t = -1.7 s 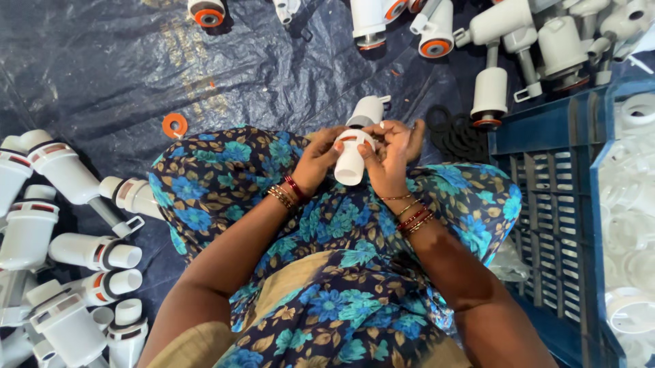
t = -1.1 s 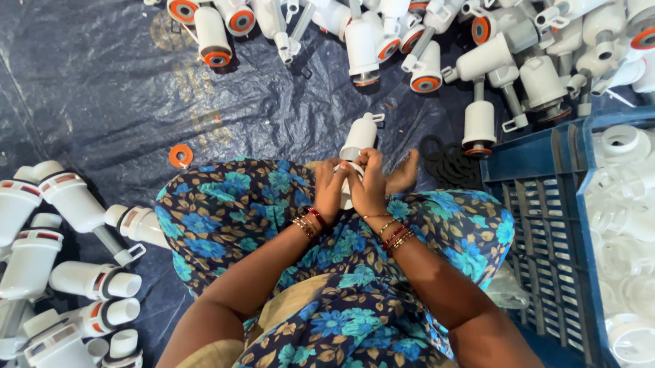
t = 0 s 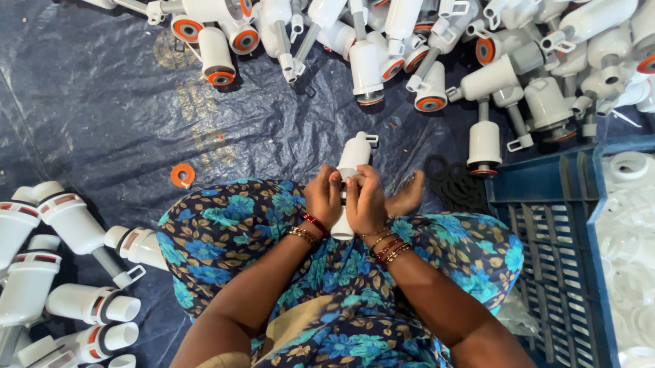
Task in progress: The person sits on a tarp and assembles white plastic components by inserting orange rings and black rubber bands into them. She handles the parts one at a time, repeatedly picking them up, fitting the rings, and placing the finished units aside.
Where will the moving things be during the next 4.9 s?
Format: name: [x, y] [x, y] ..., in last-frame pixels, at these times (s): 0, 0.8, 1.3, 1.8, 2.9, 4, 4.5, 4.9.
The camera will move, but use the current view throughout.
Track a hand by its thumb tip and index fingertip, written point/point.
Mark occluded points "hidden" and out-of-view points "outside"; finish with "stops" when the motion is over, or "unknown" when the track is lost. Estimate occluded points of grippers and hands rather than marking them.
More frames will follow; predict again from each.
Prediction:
white plastic flush valve assembly with slotted collar: [348, 181] [352, 153] [353, 158] [354, 155] [359, 155] [359, 141] stops
left hand: [338, 171]/[337, 177] [356, 168]/[351, 166] [335, 151]/[338, 168] [338, 150]/[341, 166] [365, 170]/[359, 164] [340, 146]/[345, 140] [350, 160]/[349, 148] [352, 156]/[346, 143]
right hand: [350, 181]/[359, 168] [365, 150]/[374, 142] [434, 187]/[429, 189] outside [518, 203]/[533, 196] [359, 151]/[364, 139] [355, 162]/[360, 147] [361, 157]/[367, 145]

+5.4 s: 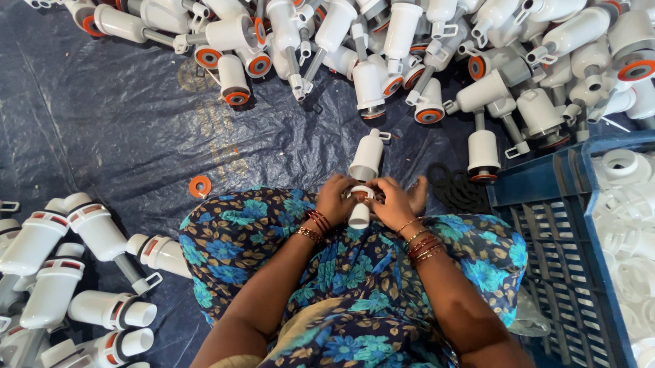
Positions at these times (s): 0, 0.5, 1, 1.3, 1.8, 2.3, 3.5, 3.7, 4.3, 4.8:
left hand: [361, 197]/[358, 183] [360, 204]/[360, 192] [350, 200]/[357, 191] [359, 189]/[358, 181] [361, 185]/[365, 182] [353, 180]/[353, 176] [354, 178]/[357, 177] [353, 178]/[354, 174] [358, 182]/[356, 173] [355, 187]/[354, 176]
right hand: [362, 200]/[369, 185] [361, 209]/[367, 191] [357, 206]/[363, 190] [363, 191]/[369, 182] [365, 194]/[369, 180] [361, 189]/[367, 179] [361, 185]/[364, 177] [361, 183]/[365, 172] [360, 184]/[365, 175] [358, 190]/[365, 179]

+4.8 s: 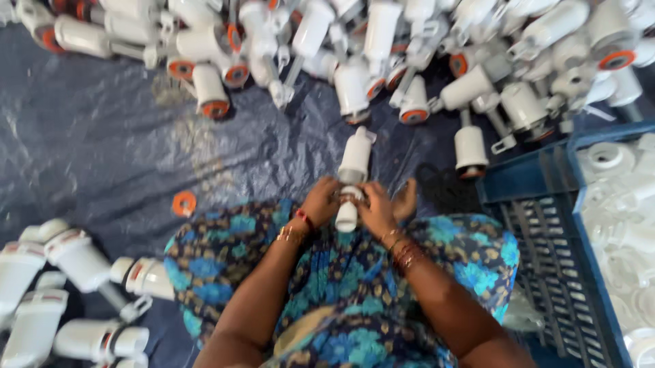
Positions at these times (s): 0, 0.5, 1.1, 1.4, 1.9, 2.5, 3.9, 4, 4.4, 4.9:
left hand: [347, 197]/[345, 186] [348, 193]/[346, 181] [343, 182]/[346, 175] [363, 223]/[349, 177] [363, 215]/[349, 178] [362, 212]/[341, 167] [350, 198]/[348, 187] [349, 202]/[350, 191] [347, 213]/[344, 199] [347, 217]/[349, 204]
right hand: [350, 200]/[356, 188] [356, 194]/[358, 182] [361, 187]/[360, 180] [363, 187]/[361, 181] [362, 186]/[360, 182] [364, 183]/[359, 179] [354, 201]/[358, 187] [354, 206]/[356, 190] [350, 216]/[356, 201] [353, 220]/[361, 207]

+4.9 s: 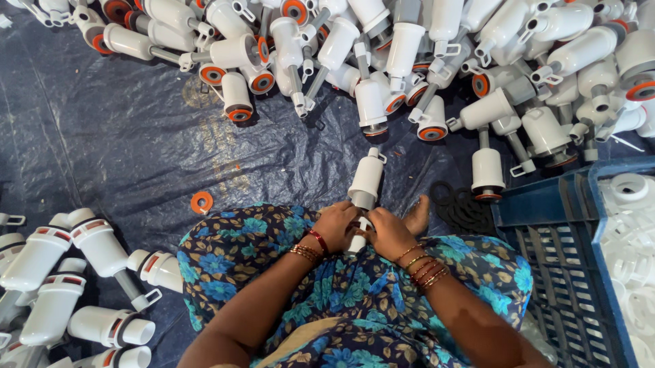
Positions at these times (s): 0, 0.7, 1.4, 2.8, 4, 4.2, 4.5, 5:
white plastic flush valve assembly with slotted collar: [362, 200] [365, 198] [365, 196] [364, 198] [363, 195] [362, 196] [364, 195] [365, 187]
left hand: [354, 229]/[357, 216] [359, 224]/[360, 211] [353, 209]/[357, 198] [361, 215]/[362, 203] [361, 210]/[360, 199] [361, 212]/[361, 203] [361, 210]/[363, 202] [373, 223]/[358, 185]
right hand: [360, 232]/[369, 220] [365, 228]/[369, 215] [359, 213]/[371, 204] [360, 216]/[370, 206] [367, 211]/[371, 201] [366, 214]/[370, 203] [366, 210]/[370, 201] [372, 200]/[375, 191]

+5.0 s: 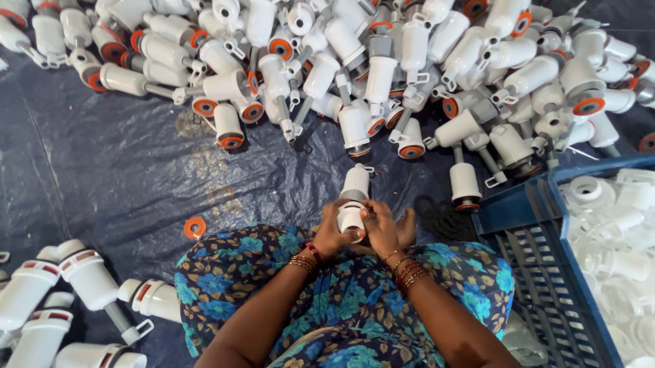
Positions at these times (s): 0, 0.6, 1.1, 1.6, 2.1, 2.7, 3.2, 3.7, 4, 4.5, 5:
white plastic flush valve assembly with slotted collar: [353, 200] [330, 205] [318, 213] [312, 223] [311, 226] [307, 221] [328, 220] [319, 202] [324, 202] [329, 195] [345, 193]
left hand: [363, 234]/[346, 200] [315, 208]/[312, 195] [287, 211]/[302, 216] [279, 217]/[297, 221] [278, 219]/[296, 228] [281, 218]/[299, 215] [297, 217]/[316, 206] [285, 204]/[302, 191] [279, 201]/[304, 191] [260, 185]/[307, 180] [330, 177]/[329, 173]
right hand: [361, 212]/[363, 204] [365, 221]/[377, 213] [363, 250]/[367, 233] [357, 260]/[365, 225] [336, 239]/[353, 221] [334, 230]/[335, 218] unknown

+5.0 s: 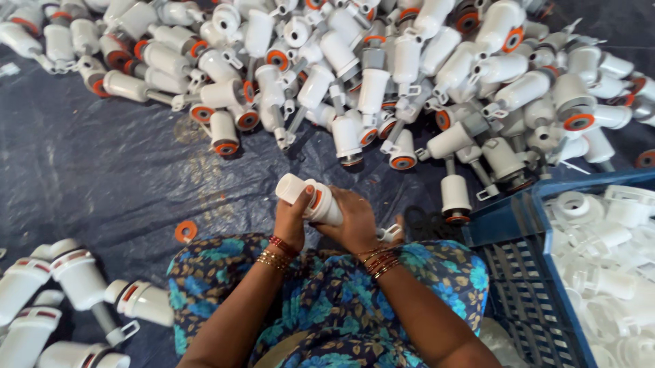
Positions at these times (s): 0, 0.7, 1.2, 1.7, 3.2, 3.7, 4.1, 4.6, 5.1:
white plastic flush valve assembly with slotted collar: [323, 204] [333, 186] [324, 189] [326, 194] [341, 200] [339, 203] [342, 210] [333, 213] [334, 208]
left hand: [309, 188]/[310, 184] [327, 179]/[323, 165] [327, 187]/[322, 167] [328, 195]/[328, 171] [344, 195]/[332, 171] [346, 199]/[334, 172] [347, 208]/[337, 181] [346, 216]/[331, 193] [347, 211]/[329, 188]
right hand: [314, 225]/[329, 186] [322, 212]/[336, 175] [316, 214]/[323, 185] [322, 222]/[319, 191] [333, 229]/[339, 192] [332, 229]/[338, 189] [329, 238]/[338, 196] [327, 237]/[330, 199] [324, 235]/[333, 195]

